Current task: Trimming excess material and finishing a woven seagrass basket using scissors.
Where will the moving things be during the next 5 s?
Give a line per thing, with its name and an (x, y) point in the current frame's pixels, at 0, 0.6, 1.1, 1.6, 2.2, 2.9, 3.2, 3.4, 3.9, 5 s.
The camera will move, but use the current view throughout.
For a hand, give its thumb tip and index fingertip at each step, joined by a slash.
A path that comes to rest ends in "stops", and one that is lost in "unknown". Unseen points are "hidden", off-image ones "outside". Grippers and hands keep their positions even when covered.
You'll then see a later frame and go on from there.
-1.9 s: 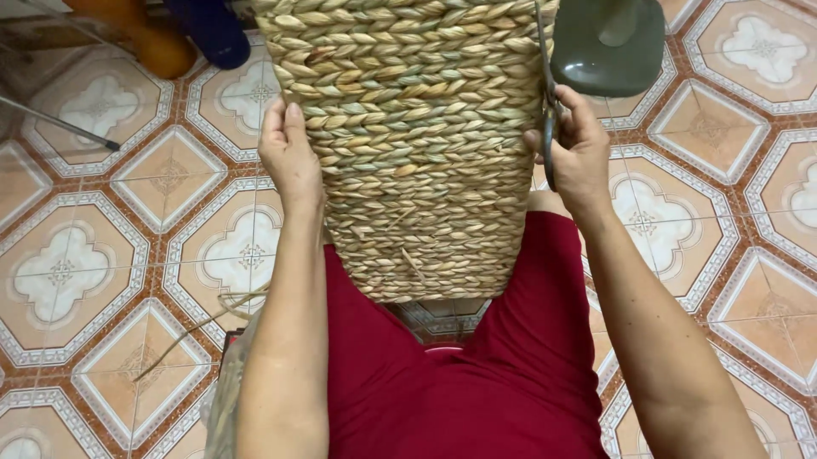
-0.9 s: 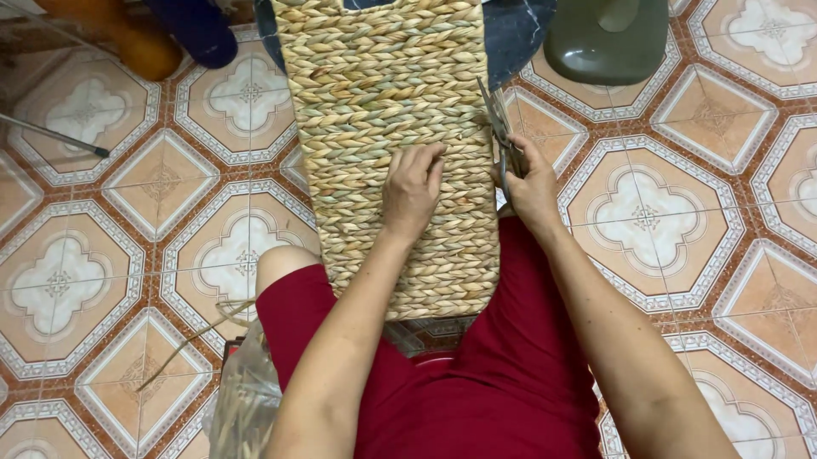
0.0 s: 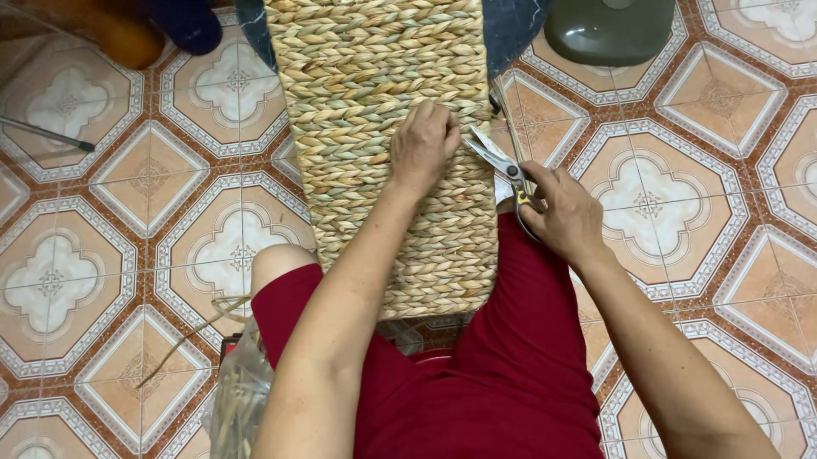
woven seagrass basket panel: (393, 143) (392, 136) (403, 129) (408, 128) (415, 136) (411, 134) (408, 135) (413, 144) (414, 142) (411, 137)
metal scissors: (512, 172) (502, 161) (466, 196) (459, 208) (449, 216) (390, 221) (419, 211) (445, 229) (439, 246) (427, 250)
left hand: (455, 127)/(448, 124) (413, 108)/(405, 100) (327, 199)/(305, 178) (398, 198)/(382, 188) (329, 191)/(311, 171) (339, 206)/(335, 201) (338, 212)/(339, 199) (395, 254)/(394, 238) (382, 229)/(377, 225) (364, 214)/(359, 209)
right hand: (523, 204)/(525, 166) (508, 194)/(512, 156) (485, 226)/(477, 182) (483, 232)/(466, 197) (472, 242)/(454, 204) (417, 246)/(397, 212) (441, 244)/(425, 207) (469, 256)/(452, 217) (466, 269)/(444, 235) (453, 274)/(434, 239)

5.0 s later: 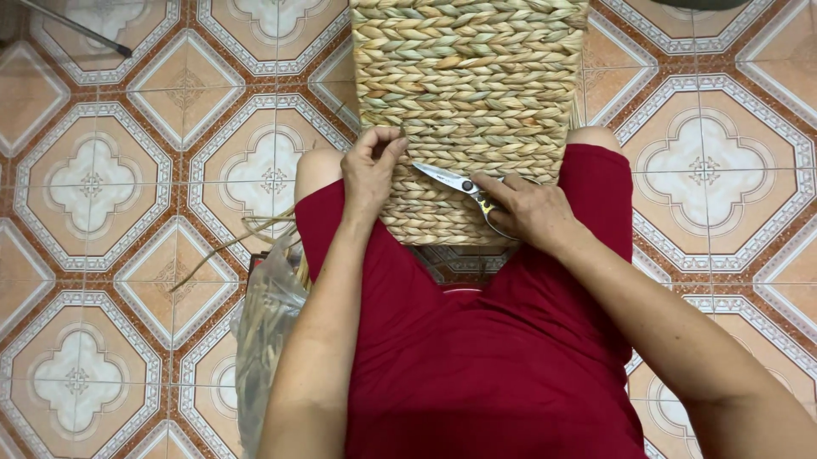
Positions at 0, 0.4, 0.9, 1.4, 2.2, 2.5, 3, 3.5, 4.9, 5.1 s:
woven seagrass basket panel: (466, 59) (467, 69) (464, 72) (468, 58) (472, 54) (462, 67) (466, 53) (468, 56) (466, 44) (468, 38)
metal scissors: (467, 186) (473, 182) (468, 198) (467, 213) (465, 218) (468, 207) (464, 210) (535, 142) (526, 105) (537, 104)
left hand: (406, 142)/(402, 137) (392, 132)/(384, 116) (399, 201)/(396, 187) (404, 200)/(399, 197) (411, 199)/(405, 197) (405, 193)/(399, 190) (408, 185)/(402, 181) (489, 86)/(495, 69) (494, 38)/(491, 36) (488, 20)/(491, 4)
right hand: (491, 214)/(477, 175) (494, 211)/(482, 173) (491, 223)/(475, 185) (494, 234)/(472, 198) (492, 241)/(468, 203) (493, 235)/(474, 196) (491, 234)/(472, 196) (536, 183)/(546, 137) (529, 146)/(540, 97) (537, 146)/(552, 98)

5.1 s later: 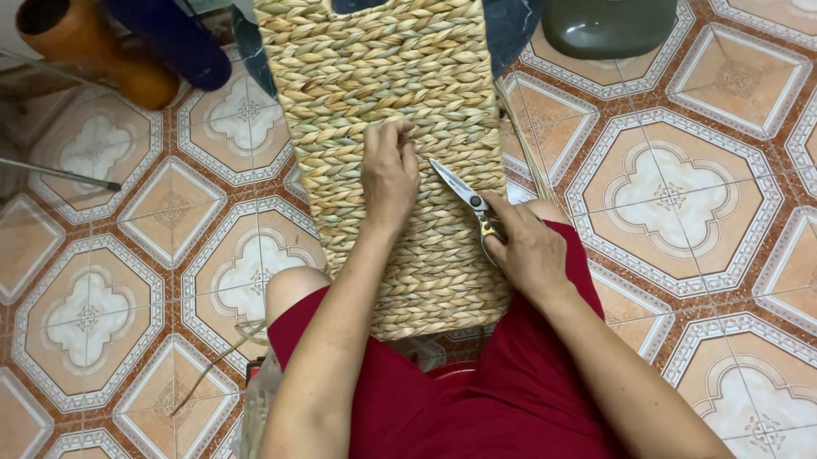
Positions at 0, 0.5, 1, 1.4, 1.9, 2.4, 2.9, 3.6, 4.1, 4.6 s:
woven seagrass basket panel: (398, 158) (399, 162) (398, 161) (402, 161) (407, 174) (409, 169) (410, 159) (407, 136) (395, 152) (399, 152)
metal scissors: (476, 201) (524, 205) (523, 175) (521, 177) (513, 181) (474, 175) (369, 146) (366, 147) (493, 184) (475, 199)
left hand: (413, 141)/(412, 128) (508, 134)/(508, 120) (495, 115)/(486, 115) (495, 112)/(486, 115) (498, 115)/(487, 117) (270, 100)/(271, 93) (276, 109)/(283, 97) (267, 83)/(282, 83) (282, 143)/(302, 127) (326, 195)/(335, 184)
right hand: (486, 237)/(488, 195) (526, 242)/(541, 199) (524, 212)/(535, 171) (521, 216)/(532, 175) (516, 216)/(520, 175) (483, 210)/(480, 161) (401, 186)/(372, 135) (401, 191)/(374, 142) (482, 215)/(501, 176) (471, 234)/(481, 193)

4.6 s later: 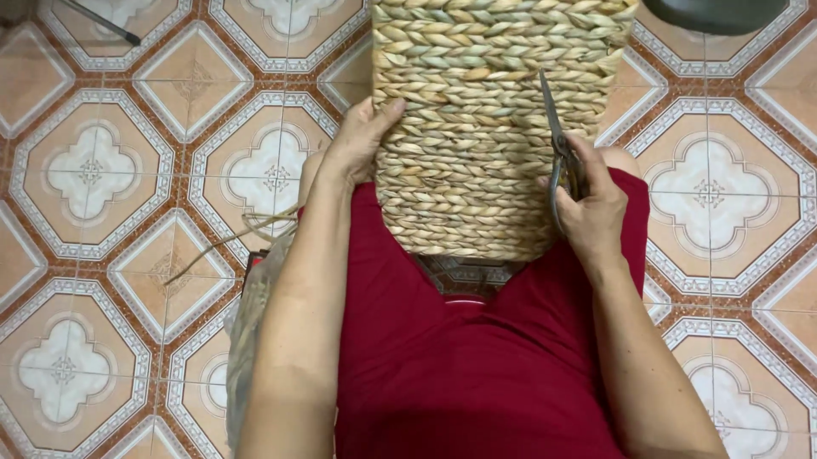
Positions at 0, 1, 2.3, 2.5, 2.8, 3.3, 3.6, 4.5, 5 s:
woven seagrass basket panel: (492, 71) (483, 88) (490, 79) (492, 75) (490, 74) (488, 69) (478, 76) (499, 62) (498, 57)
metal scissors: (560, 143) (496, 214) (551, 167) (560, 158) (563, 153) (621, 127) (618, 114) (599, 120) (590, 123)
left hand: (400, 100)/(408, 92) (433, 181)/(429, 171) (470, 150)/(471, 140) (512, 94)/(514, 76) (524, 79)/(513, 71) (405, 4)/outside (367, 16)/(383, 30) (521, 46)/(533, 29) (540, 66)/(551, 28)
right hand: (542, 181)/(570, 138) (508, 250)/(506, 207) (550, 210)/(560, 163) (557, 196)/(572, 149) (556, 194)/(575, 146) (603, 170)/(637, 121) (608, 156)/(634, 107) (594, 166)/(613, 114) (584, 166)/(607, 116)

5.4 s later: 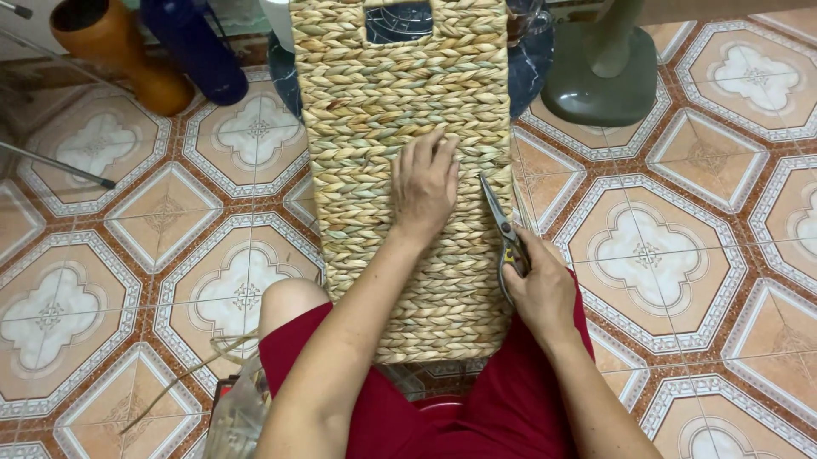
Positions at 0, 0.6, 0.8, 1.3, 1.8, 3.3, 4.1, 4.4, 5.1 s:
woven seagrass basket panel: (411, 185) (406, 181) (397, 184) (396, 272) (407, 219) (422, 215) (429, 237) (423, 249) (424, 249)
metal scissors: (506, 228) (517, 251) (577, 264) (505, 242) (535, 228) (549, 228) (531, 213) (516, 214) (520, 186)
left hand: (458, 165)/(455, 135) (505, 106)/(488, 48) (522, 98)/(508, 38) (389, 234)/(265, 133) (267, 189)/(243, 122) (314, 187)/(329, 175) (333, 235)/(343, 234) (340, 253)/(341, 253) (316, 181)/(319, 181)
right hand: (506, 263)/(518, 226) (518, 285)/(532, 248) (546, 286)/(572, 257) (495, 267)/(501, 240) (513, 249)/(518, 230) (524, 249)/(541, 230) (507, 234)/(525, 213) (493, 236)/(510, 214) (496, 204)/(515, 186)

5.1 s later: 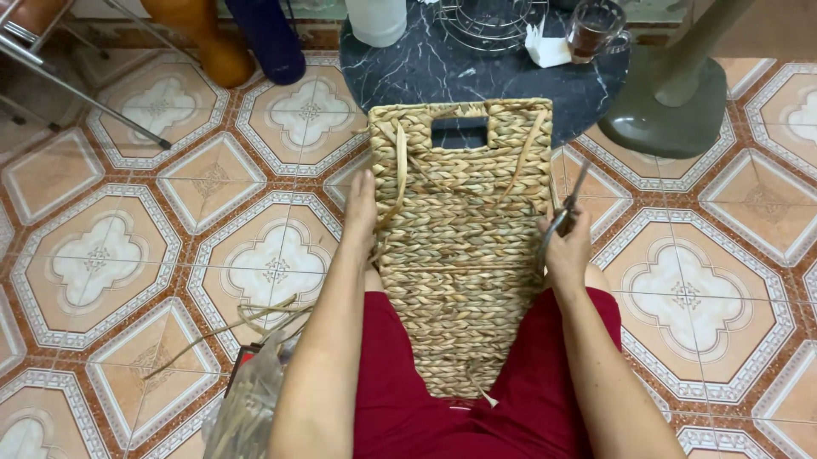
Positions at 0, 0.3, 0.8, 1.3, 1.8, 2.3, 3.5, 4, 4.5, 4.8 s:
woven seagrass basket panel: (462, 255) (472, 268) (462, 270) (467, 277) (468, 271) stops
metal scissors: (568, 205) (588, 232) (585, 238) (589, 213) (492, 194) (481, 186) (451, 168) (449, 172) (472, 171) (460, 170)
left hand: (368, 174)/(369, 175) (375, 204)/(386, 197) (369, 213)/(378, 207) (449, 161)/(438, 144) (442, 130)/(434, 127) (441, 117)/(435, 116) (430, 190)/(422, 196) (428, 194)/(423, 200) (398, 189)/(385, 197) (402, 189)/(401, 194)
right hand: (541, 220)/(563, 205) (553, 254)/(580, 233) (554, 249)/(574, 228) (558, 240)/(592, 208) (496, 229)/(505, 186) (495, 222)/(492, 181) (483, 202)/(456, 152) (479, 204)/(455, 155) (497, 200)/(476, 157) (491, 202)/(466, 156)

